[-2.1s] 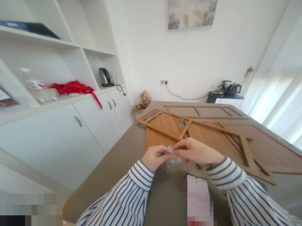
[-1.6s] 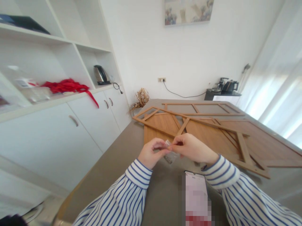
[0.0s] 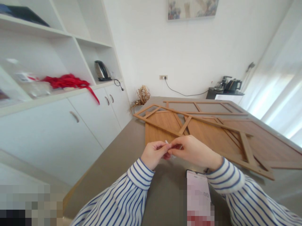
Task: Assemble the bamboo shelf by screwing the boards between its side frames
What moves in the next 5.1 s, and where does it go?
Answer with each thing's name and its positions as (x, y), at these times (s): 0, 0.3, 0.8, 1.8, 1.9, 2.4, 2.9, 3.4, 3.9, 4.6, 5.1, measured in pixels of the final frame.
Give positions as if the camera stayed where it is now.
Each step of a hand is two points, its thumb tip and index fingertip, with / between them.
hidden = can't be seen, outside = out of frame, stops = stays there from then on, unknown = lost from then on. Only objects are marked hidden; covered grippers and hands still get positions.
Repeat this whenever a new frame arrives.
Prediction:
small clear plastic bag: (169, 150) (170, 151) (171, 152) (171, 151) (171, 152) (170, 140) (169, 144) (167, 145) (168, 152) stops
pile of screws: hidden hidden hidden hidden hidden hidden hidden hidden hidden (170, 164) (175, 170)
left hand: (174, 145)/(171, 152) (173, 144)/(172, 152) (172, 144)/(171, 153) (167, 152)/(165, 157) (166, 153)/(165, 158) (164, 134)/(170, 140) (166, 138)/(164, 141) (165, 137)/(165, 142) (168, 144)/(165, 145) (169, 145)/(167, 147) (169, 147)/(167, 148)
right hand: (170, 150)/(168, 153) (172, 148)/(169, 154) (172, 149)/(171, 155) (179, 149)/(177, 151) (179, 150)/(177, 150) (178, 142)/(178, 138) (178, 149)/(175, 150) (178, 155)/(167, 148) (172, 155)/(173, 161) (174, 151)/(171, 152) (174, 151)/(173, 152)

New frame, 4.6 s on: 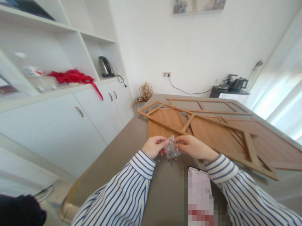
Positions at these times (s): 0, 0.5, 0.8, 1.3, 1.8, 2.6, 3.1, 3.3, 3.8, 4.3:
small clear plastic bag: (172, 148) (172, 149) (172, 148) (171, 147) (172, 138) (167, 134) (139, 151) (133, 154) (135, 155) (127, 157)
pile of screws: (172, 159) (177, 166) stops
left hand: (172, 142)/(169, 143) (172, 143)/(170, 144) (173, 144)/(172, 142) (170, 137)/(170, 140) (173, 143)/(170, 143) (170, 141)/(164, 138) (135, 153)/(133, 156) (127, 156)/(125, 157) (136, 152)/(134, 151) (191, 142)/(187, 140)
right hand: (177, 147)/(174, 149) (177, 148)/(176, 149) (177, 148)/(176, 148) (176, 138)/(174, 140) (177, 133)/(176, 131) (177, 139)/(177, 134) (179, 141)/(177, 135) (181, 142)/(178, 138) (212, 147)/(206, 143) (227, 157)/(223, 150)

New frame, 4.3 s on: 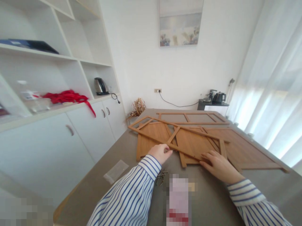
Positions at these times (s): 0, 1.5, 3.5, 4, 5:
bamboo side frame: (174, 136) (176, 134) (207, 144) (232, 146) (235, 148)
left hand: (172, 152)/(170, 151) (165, 149)/(164, 149) (144, 142)/(142, 141) (151, 153)/(149, 150) (152, 150)/(153, 150)
right hand: (202, 163)/(201, 157) (205, 160)/(206, 159) (251, 186)/(245, 171) (226, 147)/(227, 147) (225, 151)/(232, 155)

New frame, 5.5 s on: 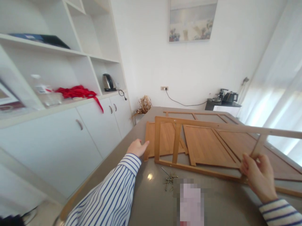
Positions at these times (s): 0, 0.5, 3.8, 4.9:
bamboo side frame: (255, 153) (256, 154) (268, 153) hidden
bamboo shelf board: (164, 139) (165, 139) (171, 128) (170, 125)
left hand: (149, 143)/(143, 144) (149, 144)/(145, 146) (170, 131)/(173, 118) (165, 121)/(170, 125)
right hand: (243, 157)/(252, 164) (243, 158)/(253, 165) (256, 154)/(264, 164) unknown

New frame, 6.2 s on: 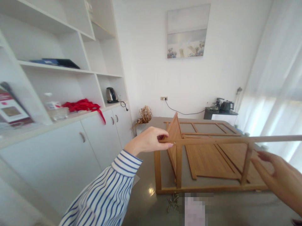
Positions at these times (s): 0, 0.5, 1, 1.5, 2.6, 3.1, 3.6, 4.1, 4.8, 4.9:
bamboo side frame: (247, 164) (243, 160) (240, 159) (233, 150) (227, 146) (227, 147) (227, 147) (227, 147) (225, 145) (225, 145)
bamboo shelf board: (175, 144) (175, 147) (173, 145) (171, 142) (169, 134) (172, 136) (172, 137) (173, 139) stops
left hand: (172, 145)/(168, 142) (173, 145)/(170, 142) (163, 139)/(164, 142) (157, 137)/(158, 145) (169, 136)/(169, 134) (171, 137)/(170, 134) (171, 137)/(171, 133) (170, 137)/(171, 133) (167, 175)/(167, 178) (168, 188)/(169, 191)
right hand: (249, 165)/(253, 154) (161, 127)/(166, 129) unknown

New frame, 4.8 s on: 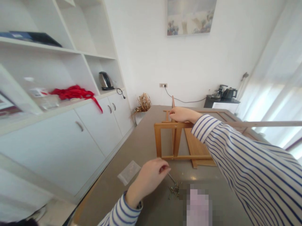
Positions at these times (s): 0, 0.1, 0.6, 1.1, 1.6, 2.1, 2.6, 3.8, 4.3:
bamboo shelf board: (174, 131) (174, 131) (174, 130) (174, 131) (174, 131) (174, 130) (173, 120) stops
single metal screw: hidden hidden hidden hidden (173, 168) (175, 134) (175, 129) stops
left hand: (168, 167)/(169, 169) (170, 179)/(171, 181) (173, 194)/(173, 190) (172, 196)/(172, 194) (173, 170)/(174, 171) (174, 138)/(175, 136) (175, 135)/(175, 131) (178, 134)/(177, 131) (178, 134)/(178, 130)

